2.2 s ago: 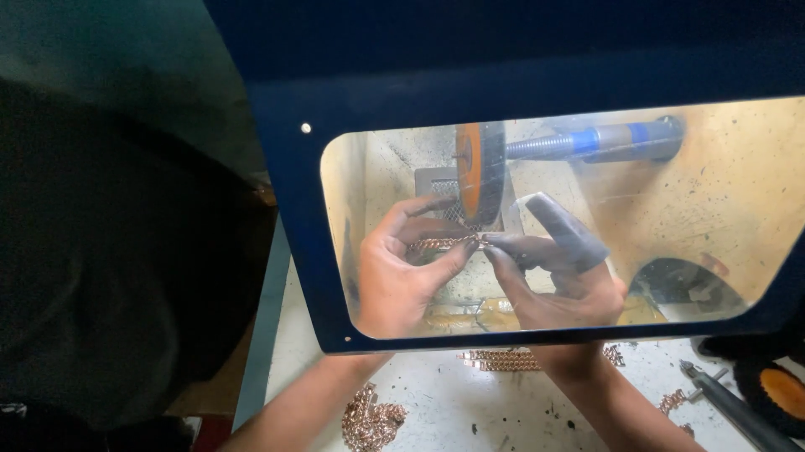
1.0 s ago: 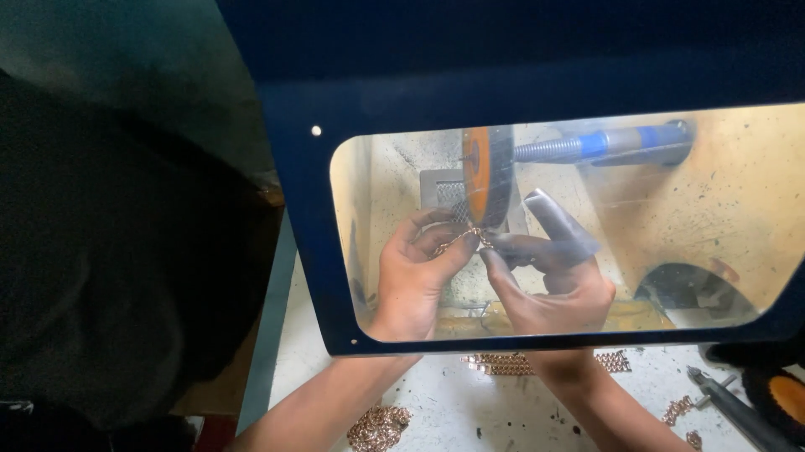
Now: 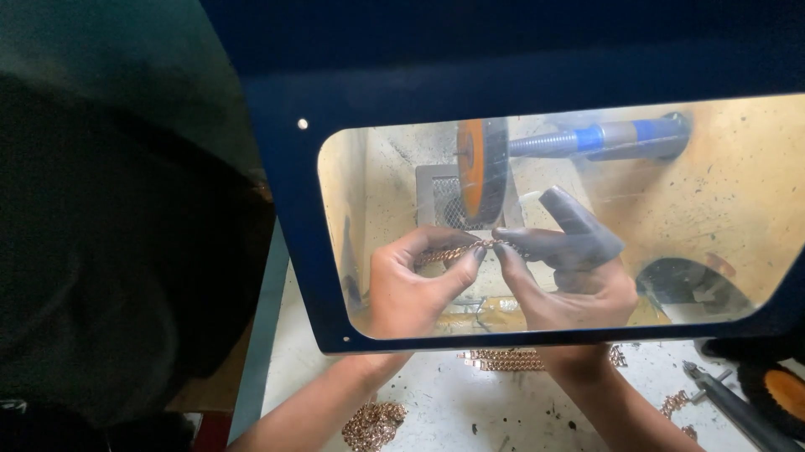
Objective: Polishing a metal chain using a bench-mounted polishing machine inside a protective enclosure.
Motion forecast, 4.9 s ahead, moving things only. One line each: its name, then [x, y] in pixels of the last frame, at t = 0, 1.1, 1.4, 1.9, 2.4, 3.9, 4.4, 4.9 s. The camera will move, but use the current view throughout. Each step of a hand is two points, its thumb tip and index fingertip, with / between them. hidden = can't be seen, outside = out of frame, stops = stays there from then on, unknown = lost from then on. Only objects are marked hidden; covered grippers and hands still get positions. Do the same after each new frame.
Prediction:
rose-gold metal chain: [481, 245] [469, 230] [476, 237] [474, 228] [471, 236] [476, 227] [474, 242] [473, 242]
left hand: [480, 253]/[478, 241] [483, 234]/[472, 223] [490, 243]/[472, 229] [470, 227]/[474, 221] [474, 245]/[471, 231] [472, 231]/[477, 225] [474, 249]/[471, 242] [478, 250]/[475, 237]
right hand: [497, 252]/[522, 224] [466, 244]/[521, 205] [478, 232]/[523, 202] [482, 236]/[503, 212] [480, 260]/[528, 202] [478, 242]/[522, 194] [486, 258]/[525, 187] [496, 239]/[541, 188]

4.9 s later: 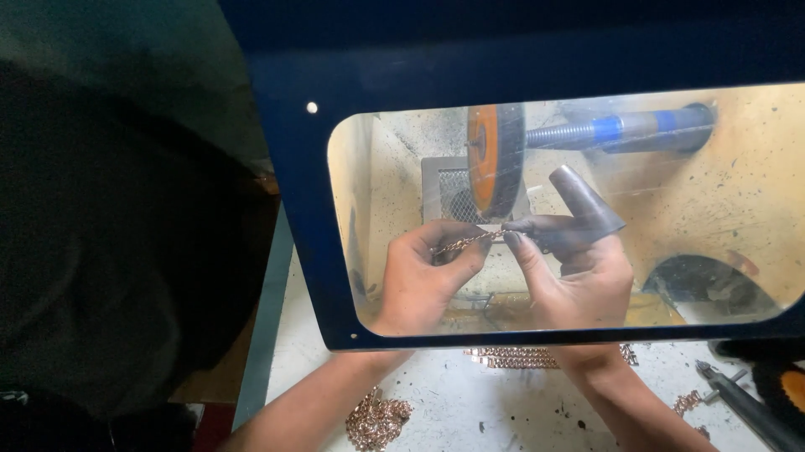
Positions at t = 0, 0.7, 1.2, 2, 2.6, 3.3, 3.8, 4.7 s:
rose-gold metal chain: [485, 236] [482, 219] [479, 231] [485, 224] [478, 227] [480, 223] [481, 220] [470, 233]
left hand: [490, 244]/[486, 231] [475, 221]/[481, 220] [481, 236]/[475, 224] [481, 218]/[484, 222] [485, 233]/[485, 222] [478, 226]/[479, 218] [482, 213]/[472, 212] [468, 238]/[470, 233]
right hand: [510, 233]/[558, 180] [492, 245]/[512, 213] [504, 250]/[549, 190] [498, 241]/[534, 195] [501, 249]/[507, 231] [497, 233]/[549, 180] [484, 235]/[531, 183] [487, 248]/[526, 190]

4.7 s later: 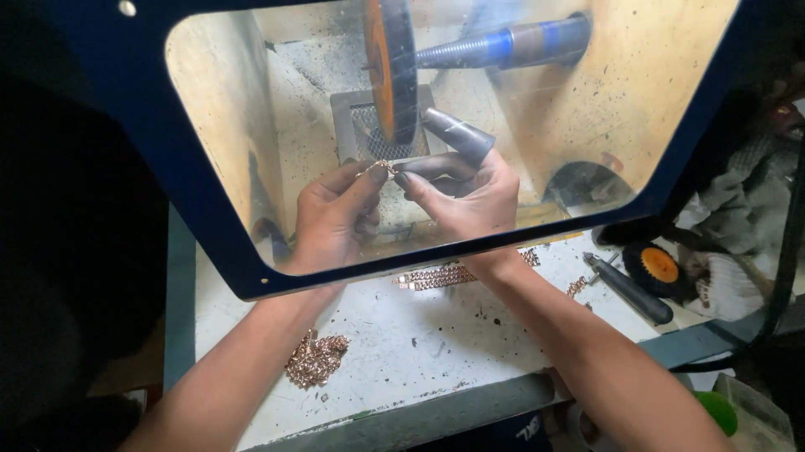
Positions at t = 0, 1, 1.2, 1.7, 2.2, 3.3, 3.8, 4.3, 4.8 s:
rose-gold metal chain: [382, 166] [385, 159] [383, 154] [384, 157] [387, 150] [388, 155] [383, 156] [396, 149] [393, 150]
left hand: [382, 171]/[384, 166] [393, 156]/[384, 145] [389, 154]/[382, 144] [394, 158]/[384, 147] [396, 149]/[386, 141] [391, 159]/[386, 152] [399, 162]/[387, 145] [393, 154]/[388, 143] [396, 146]/[392, 144]
right hand: [399, 177]/[431, 114] [400, 176]/[436, 101] [400, 175]/[431, 102] [405, 170]/[433, 99] [413, 163]/[446, 103] [385, 157]/[426, 119] [389, 155]/[418, 127] [404, 157]/[438, 108] [397, 158]/[435, 108]

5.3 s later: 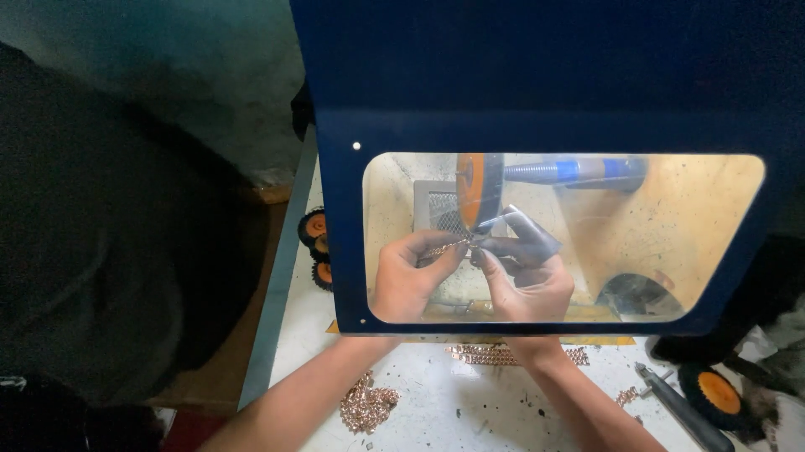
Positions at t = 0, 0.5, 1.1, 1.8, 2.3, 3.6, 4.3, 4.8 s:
left hand: [469, 247]/[462, 233] [467, 237]/[462, 231] [471, 235]/[465, 231] [470, 245]/[462, 233] [473, 230]/[462, 225] [453, 241]/[453, 238] [464, 243]/[462, 241] [462, 255]/[461, 247]
right hand: [482, 253]/[517, 214] [473, 245]/[515, 215] [460, 230]/[496, 215] [477, 248]/[506, 209] [473, 238]/[485, 221] [475, 250]/[515, 204] [485, 244]/[499, 239] [483, 258]/[544, 212]

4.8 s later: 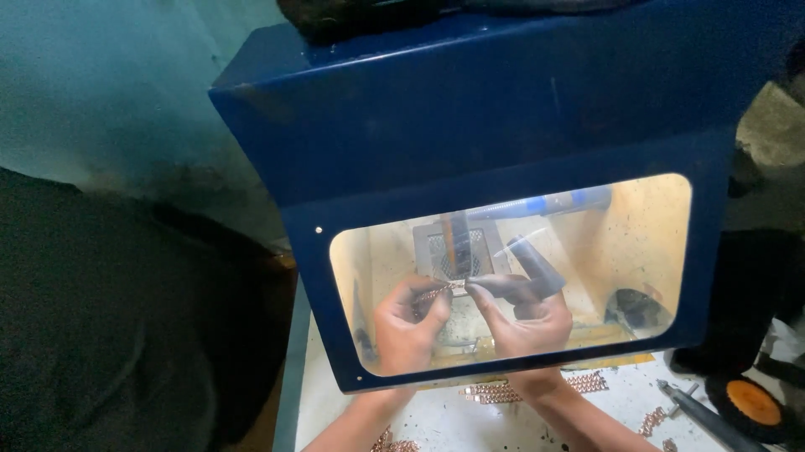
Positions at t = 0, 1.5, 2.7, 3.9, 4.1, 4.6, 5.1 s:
rose-gold metal chain: [444, 289] [446, 283] [460, 288] [457, 285] [455, 292] [461, 289] [463, 288]
right hand: [467, 293]/[515, 241] [465, 281]/[503, 241] [474, 296]/[513, 241] [479, 281]/[499, 237] [478, 288]/[497, 241] [479, 280]/[493, 246] [475, 277]/[483, 253]

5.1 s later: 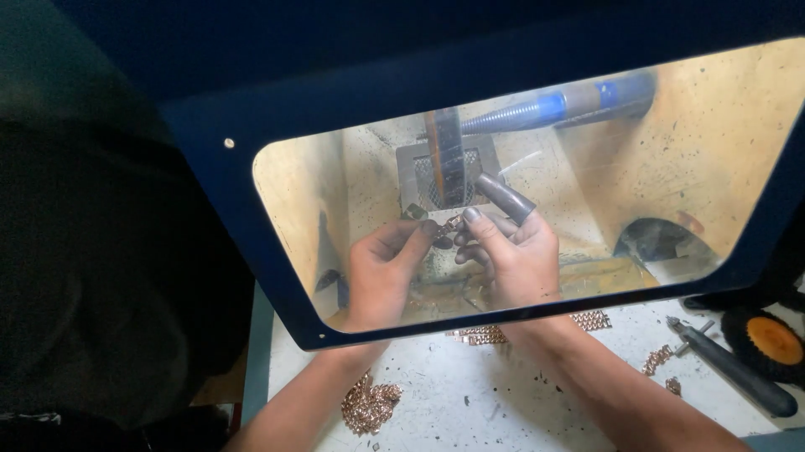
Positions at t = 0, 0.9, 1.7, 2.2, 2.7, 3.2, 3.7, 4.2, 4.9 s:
rose-gold metal chain: [450, 225] [441, 243] [438, 212] [437, 212] [433, 216] [429, 224] [430, 222] [427, 228] [434, 211]
left hand: [434, 223]/[440, 223] [439, 232]/[430, 216] [440, 200]/[426, 186] [436, 192]/[424, 178] [420, 211]/[422, 196] [412, 216]/[411, 205] [421, 225]/[418, 211] [417, 220]/[406, 191] [424, 208]/[415, 186]
right hand: [465, 213]/[476, 181] [443, 232]/[449, 201] [457, 212]/[473, 235] [453, 214]/[479, 233] [450, 229]/[437, 238] [445, 236]/[429, 243] [452, 219]/[440, 245] [432, 229]/[432, 244] [458, 212]/[486, 228]

